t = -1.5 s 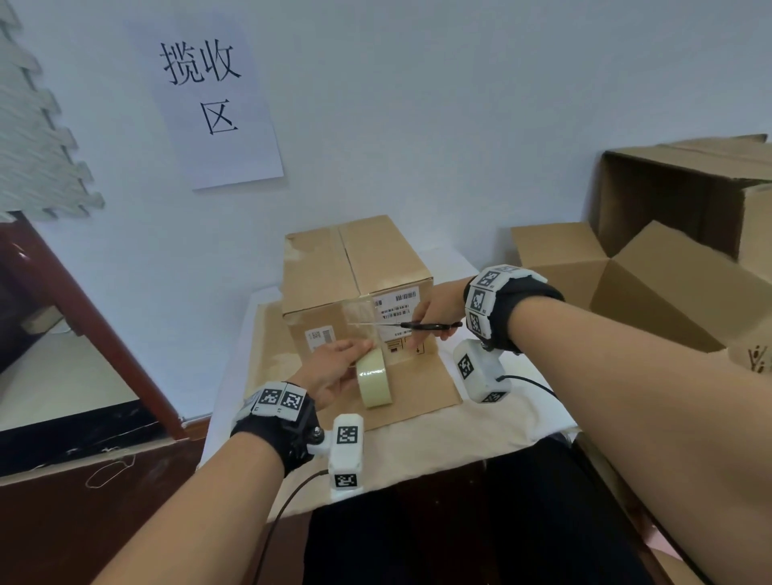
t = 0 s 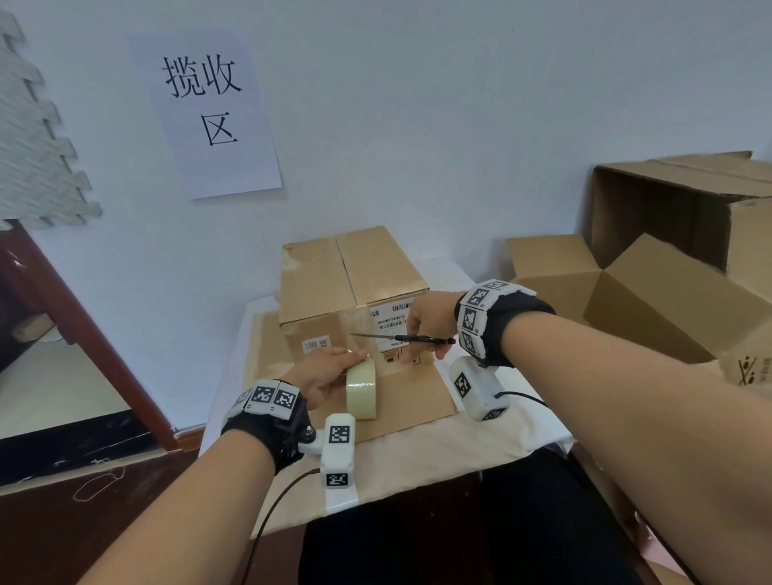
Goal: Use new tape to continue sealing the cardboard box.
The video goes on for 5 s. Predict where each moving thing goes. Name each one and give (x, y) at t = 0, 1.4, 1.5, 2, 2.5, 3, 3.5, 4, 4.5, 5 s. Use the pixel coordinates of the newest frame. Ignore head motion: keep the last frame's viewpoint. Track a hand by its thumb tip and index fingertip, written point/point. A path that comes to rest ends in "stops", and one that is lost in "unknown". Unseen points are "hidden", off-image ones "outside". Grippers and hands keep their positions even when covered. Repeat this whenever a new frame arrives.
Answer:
roll of clear tape: (361, 388) (391, 390) (402, 391) (452, 355) (478, 370) (473, 340) stops
black-handled scissors: (404, 339) (498, 332) (503, 339) (502, 354) (512, 359) (512, 359) (512, 359) (512, 359) (512, 359) hidden
left hand: (369, 354)/(369, 358) (404, 361)/(409, 357) (415, 359)/(420, 356) (475, 332)/(479, 328) (497, 360)/(513, 347) (442, 301)/(456, 301) (342, 280)/(358, 293) (349, 290)/(360, 296) (359, 307)/(361, 288) (358, 336)/(360, 285)
right hand: (399, 363)/(424, 349) (477, 350)/(504, 353) (486, 352)/(515, 361) (502, 364)/(525, 360) (546, 329)/(534, 339) (460, 308)/(446, 309) (358, 307)/(356, 335) (360, 331)/(360, 340) (360, 328)/(357, 338) (378, 322)/(384, 339)

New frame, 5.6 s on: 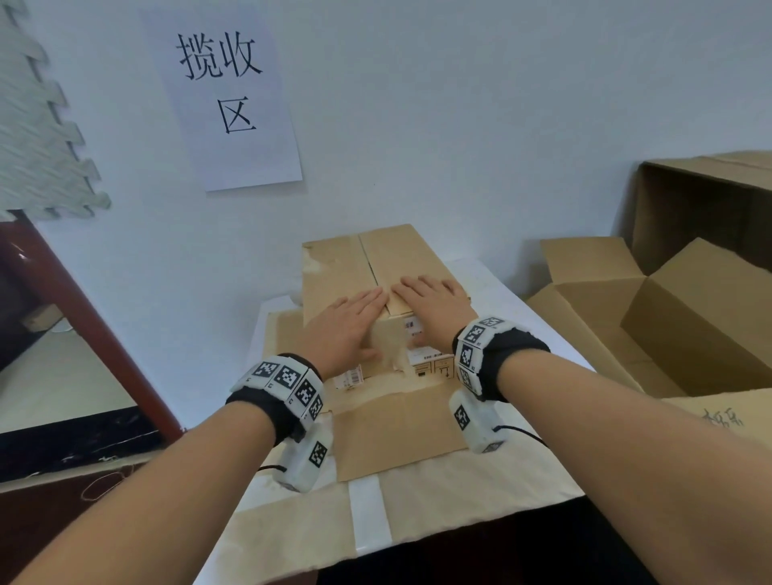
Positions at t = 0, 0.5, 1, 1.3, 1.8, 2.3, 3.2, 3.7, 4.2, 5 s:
small brown cardboard box: (384, 308) (382, 304) (383, 303) (383, 299) (381, 302) (390, 297) (370, 205) (375, 244) (364, 232) (378, 196)
left hand: (383, 352)/(387, 288) (369, 356)/(392, 303) (288, 307)/(292, 291) (255, 367)/(259, 374) (312, 344)/(323, 357) (307, 319)/(346, 344) (359, 239)/(323, 246) (386, 319)/(341, 287) (366, 314)/(325, 290) (373, 277)/(362, 256)
right hand: (405, 339)/(394, 281) (368, 298)/(363, 291) (367, 305)/(369, 276) (372, 306)/(370, 276) (374, 308)/(371, 277) (384, 312)/(382, 277) (413, 199)/(447, 171) (551, 140)/(529, 174) (509, 174)/(487, 204) (478, 201)/(519, 173)

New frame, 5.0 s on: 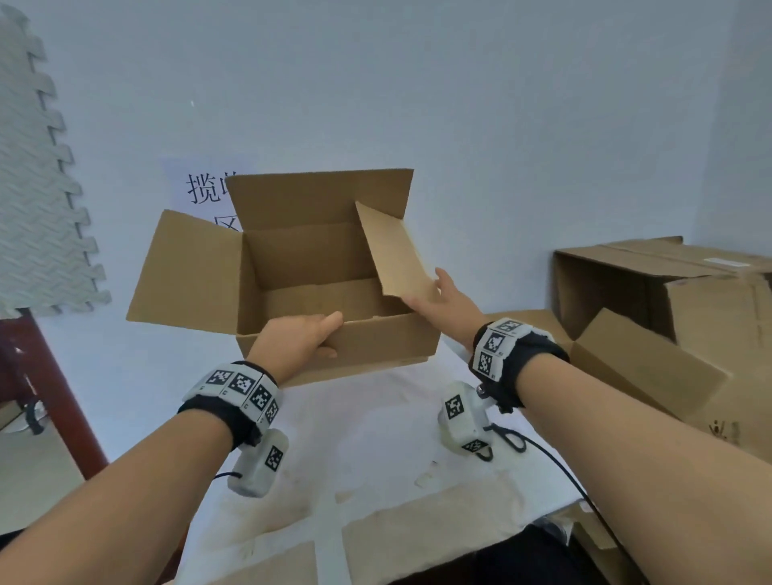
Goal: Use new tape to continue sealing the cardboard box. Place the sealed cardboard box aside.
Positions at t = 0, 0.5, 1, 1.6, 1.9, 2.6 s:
small brown cardboard box: (335, 289) (385, 280) (418, 275) (427, 271) (439, 260) (568, 277)
left hand: (334, 349)/(324, 333) (378, 330)/(370, 313) (405, 332)/(404, 316) (401, 330)/(396, 301) (371, 302)/(331, 243) (444, 296)/(439, 253)
right hand: (406, 290)/(438, 269) (506, 272)/(565, 257) (497, 296)/(515, 309) (509, 313)/(510, 331) (516, 314)/(519, 333) (601, 345)/(601, 352)

